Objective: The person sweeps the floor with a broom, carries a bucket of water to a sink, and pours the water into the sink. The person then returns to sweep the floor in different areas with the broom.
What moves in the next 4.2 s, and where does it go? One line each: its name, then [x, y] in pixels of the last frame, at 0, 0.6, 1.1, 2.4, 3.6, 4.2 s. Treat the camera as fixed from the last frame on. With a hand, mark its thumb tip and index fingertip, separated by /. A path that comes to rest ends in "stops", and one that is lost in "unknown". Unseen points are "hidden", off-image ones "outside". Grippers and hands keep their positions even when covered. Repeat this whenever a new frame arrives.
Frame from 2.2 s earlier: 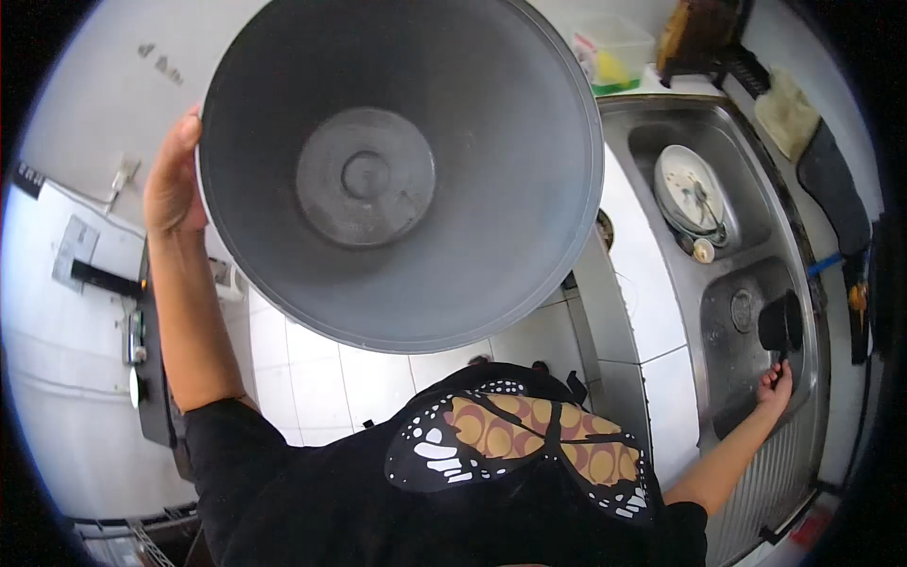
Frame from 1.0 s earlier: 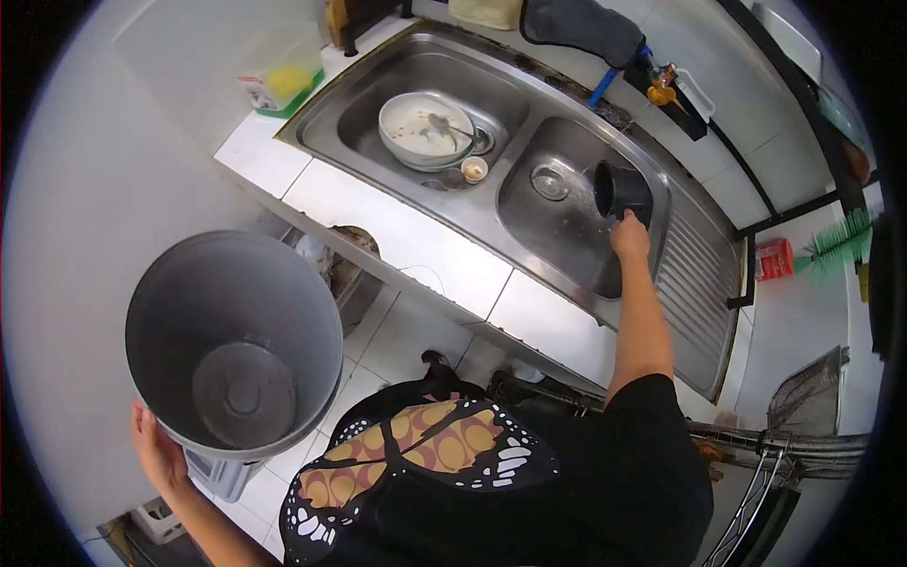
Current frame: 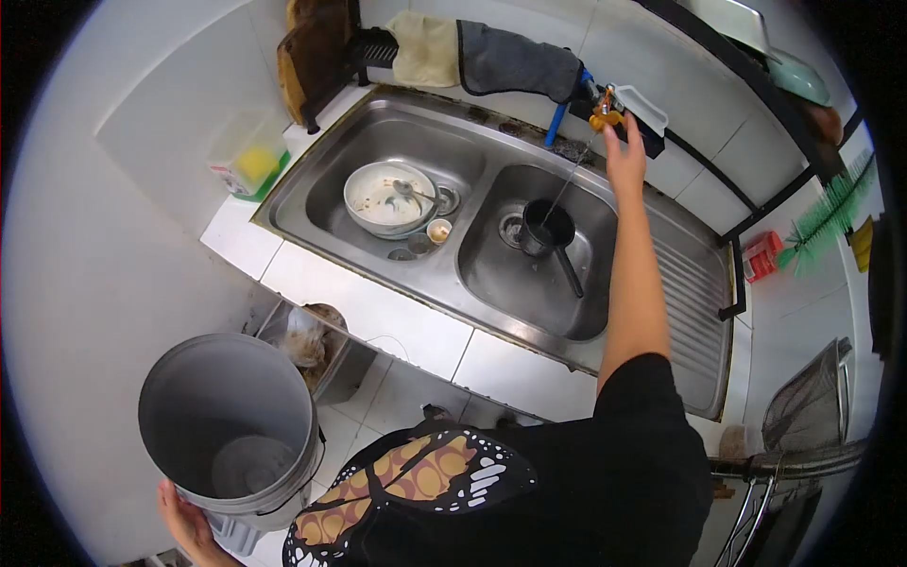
gray plastic bucket: [234, 430] [240, 440] [241, 436] [245, 440] [248, 404] [251, 408]
black water dipper: [547, 230] [547, 230] [544, 224] [549, 230] [479, 200] [198, 317]
left hand: [164, 483]/[167, 473] [180, 501]/[185, 487] [180, 488]/[184, 479] [172, 485]/[188, 489] [164, 432]/[175, 433] [165, 433]/[175, 428]
right hand: [609, 127]/[624, 116] [593, 189]/[606, 195] [560, 264]/[559, 264] [567, 261]/[567, 267] [553, 263]/[538, 247] [325, 388]/[290, 354]

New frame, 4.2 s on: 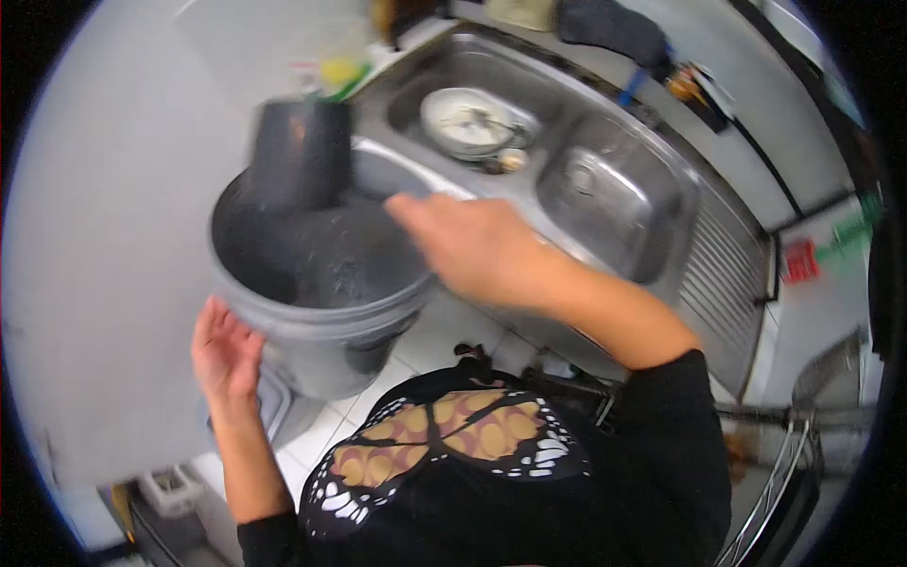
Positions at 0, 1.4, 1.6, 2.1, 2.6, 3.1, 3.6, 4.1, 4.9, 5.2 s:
gray plastic bucket: [326, 276] [302, 274] [267, 312] [264, 341] [266, 343] [371, 175] [549, 129] [571, 111] [547, 68] [341, 75]
black water dipper: [303, 156] [738, 273] stops
left hand: [213, 299]/[227, 294] [201, 326]/[214, 312] [197, 380]/[206, 364] [224, 410]/[230, 394] [218, 416]/[225, 399] [262, 130]/[250, 132] [657, 86]/[630, 70] [693, 126]/[670, 114] outside unknown
right hand: [438, 245]/[407, 204] [547, 220]/[538, 212] [358, 303]/[371, 285] [344, 323]/[342, 305] [343, 325]/[341, 314] [505, 210]/[474, 209] [588, 216]/[567, 208] [590, 219]/[568, 211] [579, 162]/[542, 159] [526, 132]/[493, 125]

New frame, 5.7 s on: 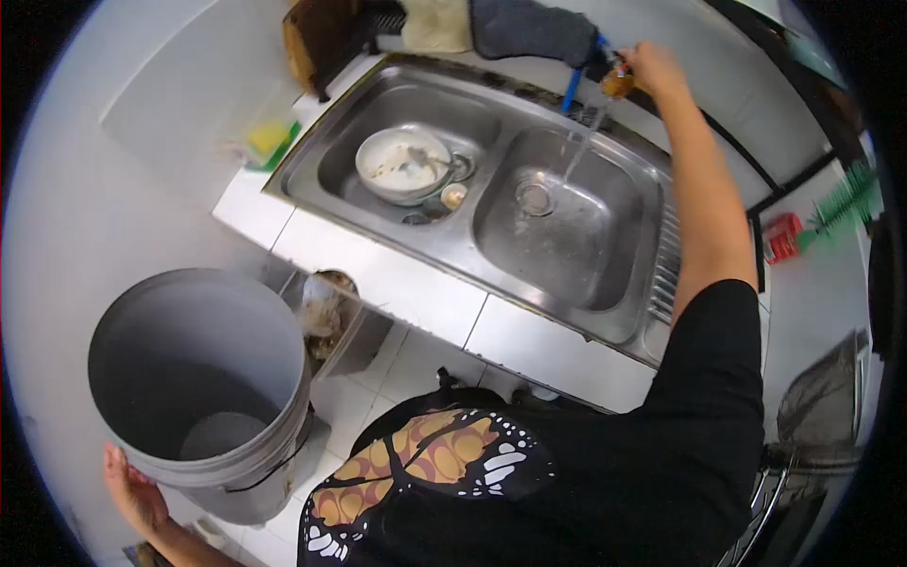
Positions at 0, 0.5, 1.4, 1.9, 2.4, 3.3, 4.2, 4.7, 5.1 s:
gray plastic bucket: [206, 394] [219, 430] [210, 546] outside outside outside [141, 546] [108, 523] [99, 497]
left hand: [109, 449]/[110, 442] [162, 494]/[163, 490] outside outside outside outside outside [122, 541]/[124, 539] [110, 514]/[113, 511]
right hand: [622, 52]/[639, 60] [627, 45]/[633, 40] [257, 476]/[273, 472] [257, 563]/[268, 559] outside [229, 566]/[229, 552] [193, 545]/[199, 546] [157, 518]/[160, 518] [86, 467]/[85, 464]

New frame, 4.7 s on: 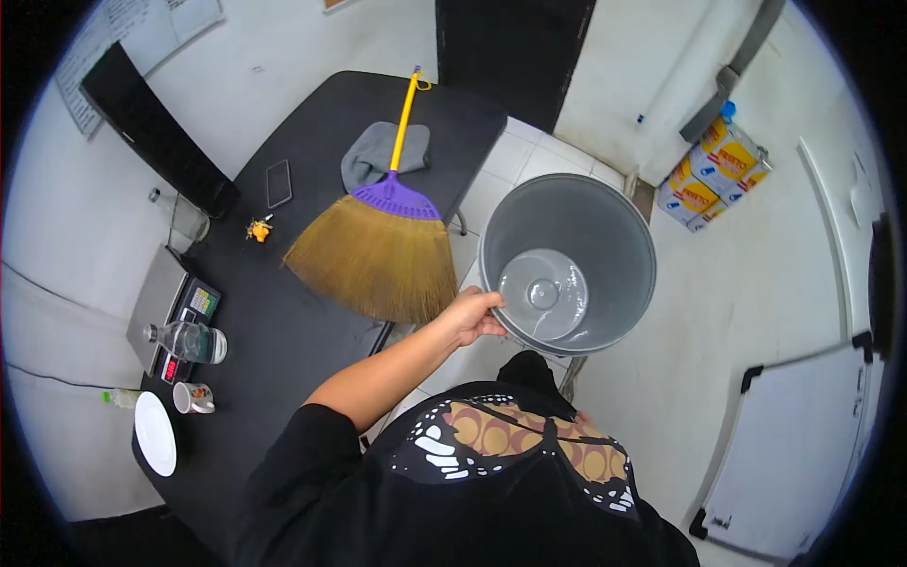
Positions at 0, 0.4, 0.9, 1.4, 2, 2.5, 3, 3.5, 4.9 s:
gray plastic bucket: [565, 265] [558, 177] [559, 124] [549, 100] [551, 76] [508, 65] [460, 50] [444, 33] [524, 50]
broom with yellow handle: [391, 184] [391, 184] [391, 184] [390, 190] [419, 54] [521, 33] [532, 77] [469, 69] [588, 120]
left hand: [503, 301]/[504, 301] [518, 205]/[517, 209] [547, 143]/[543, 147] [531, 131]/[521, 137] [530, 85]/[522, 90] [501, 75]/[502, 78] [456, 58]/[457, 61] [435, 33]/[435, 37] [505, 36]/[504, 41]
right hand: [573, 415]/[568, 415] [669, 220]/[669, 213] [504, 74]/[496, 70] [418, 90]/[415, 93] [514, 24]/[513, 22] [599, 51]/[599, 52] [568, 66]/[570, 70] [505, 49]/[507, 49] [598, 107]/[599, 107]

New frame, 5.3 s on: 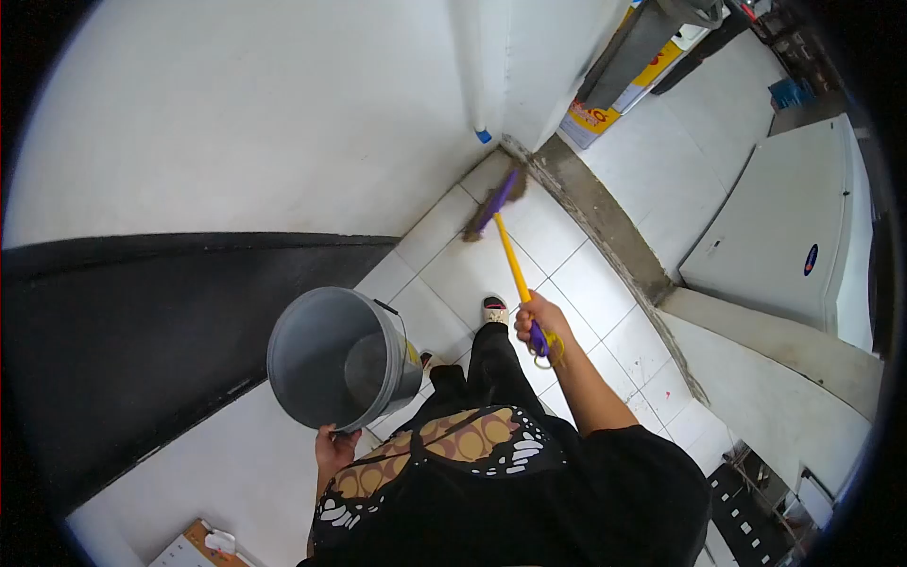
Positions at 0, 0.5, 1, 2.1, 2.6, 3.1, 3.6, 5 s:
gray plastic bucket: [342, 360] [367, 321] [393, 309] [355, 344] [356, 339] [355, 328] [359, 325] [496, 237]
broom with yellow handle: [497, 213] [512, 192] [521, 184] [592, 228] [590, 216] [462, 262] [584, 327] [667, 357]
left hand: [333, 424]/[337, 417] [337, 400]/[341, 396] [344, 388]/[348, 380] [316, 382]/[321, 376] [317, 377]/[322, 373] [317, 375]/[321, 371] [320, 368]/[324, 363] [431, 279]/[434, 279]
right hand: [521, 303]/[523, 298] [524, 267]/[529, 269] [510, 269]/[516, 279] [573, 279]/[571, 291] [579, 295]/[579, 304] [488, 365]/[486, 356] [556, 403]/[557, 403] [624, 456]/[622, 449]

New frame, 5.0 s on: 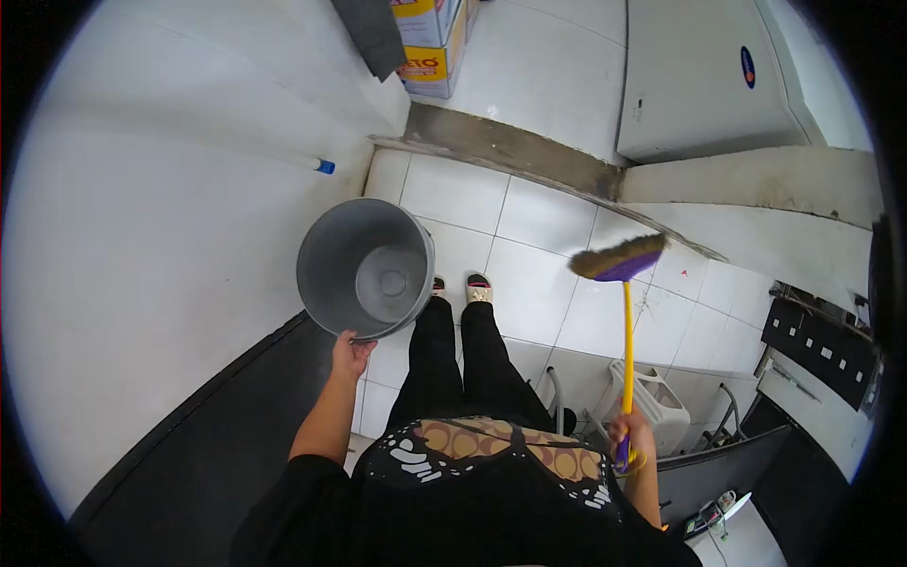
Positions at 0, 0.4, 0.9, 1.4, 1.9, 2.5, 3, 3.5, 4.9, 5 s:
gray plastic bucket: [367, 271] [335, 317] [320, 338] [326, 331] [340, 303] [386, 208] [381, 181] stops
broom with yellow handle: [626, 278] [420, 238] [413, 219] [430, 219] [453, 218] [567, 261] [529, 255] [442, 251] [688, 317] [711, 327]
left hand: [353, 331]/[357, 327] [322, 390]/[323, 380] [315, 410]/[315, 399] [317, 402]/[318, 392] [326, 369]/[329, 362] [375, 258]/[378, 253] [375, 224]/[380, 222] [349, 294]/[346, 293] unknown
right hand: [623, 412]/[619, 403] [510, 372]/[505, 363] [457, 340]/[459, 340] [443, 312]/[444, 312] [488, 302]/[490, 301] [577, 414]/[577, 400] [545, 420]/[548, 404] [506, 402]/[502, 389] [668, 346]/[666, 352] [689, 353]/[687, 358]

